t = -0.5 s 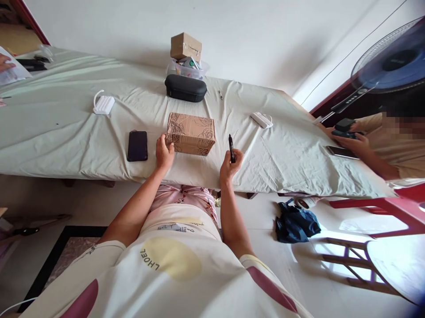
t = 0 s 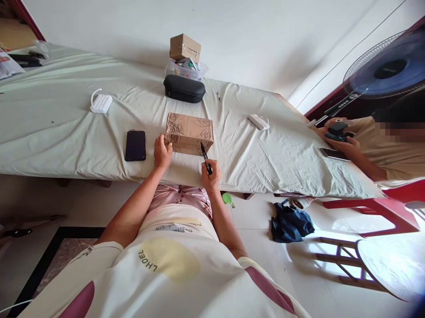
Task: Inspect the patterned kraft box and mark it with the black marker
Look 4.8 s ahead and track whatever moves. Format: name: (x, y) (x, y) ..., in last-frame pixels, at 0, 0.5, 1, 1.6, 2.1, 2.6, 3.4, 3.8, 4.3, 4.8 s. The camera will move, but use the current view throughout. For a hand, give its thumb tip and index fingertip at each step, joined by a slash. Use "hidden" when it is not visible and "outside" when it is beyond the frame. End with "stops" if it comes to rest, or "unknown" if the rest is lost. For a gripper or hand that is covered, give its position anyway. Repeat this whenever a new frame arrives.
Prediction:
black marker: (207, 159) (216, 154) (222, 144) stops
black smartphone: (135, 146) (135, 146) (135, 146) (135, 146) (137, 143) (137, 144) (208, 154) (204, 155) (144, 132) (140, 137)
left hand: (170, 142)/(164, 134) (169, 144)/(164, 135) (168, 144)/(162, 134) (164, 145)/(159, 134) (141, 144)/(125, 146) (145, 153)/(126, 147) (214, 170)/(193, 149) (211, 172)/(190, 154) (154, 143)/(136, 136) (149, 144)/(135, 134)
right hand: (204, 164)/(203, 162) (215, 160)/(215, 158) (217, 145)/(219, 141) (215, 148)/(215, 145) (221, 146)/(224, 141) (231, 151)/(233, 144) (200, 185)/(203, 173) (205, 181)/(201, 180) (222, 135)/(224, 128) (202, 142)/(208, 131)

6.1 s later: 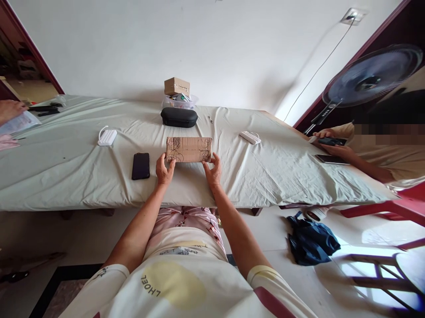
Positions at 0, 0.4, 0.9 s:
left hand: (173, 159)/(165, 153) (174, 160)/(170, 151) (179, 162)/(177, 153)
right hand: (203, 161)/(212, 152) (213, 159)/(213, 152) (188, 158)/(186, 146)

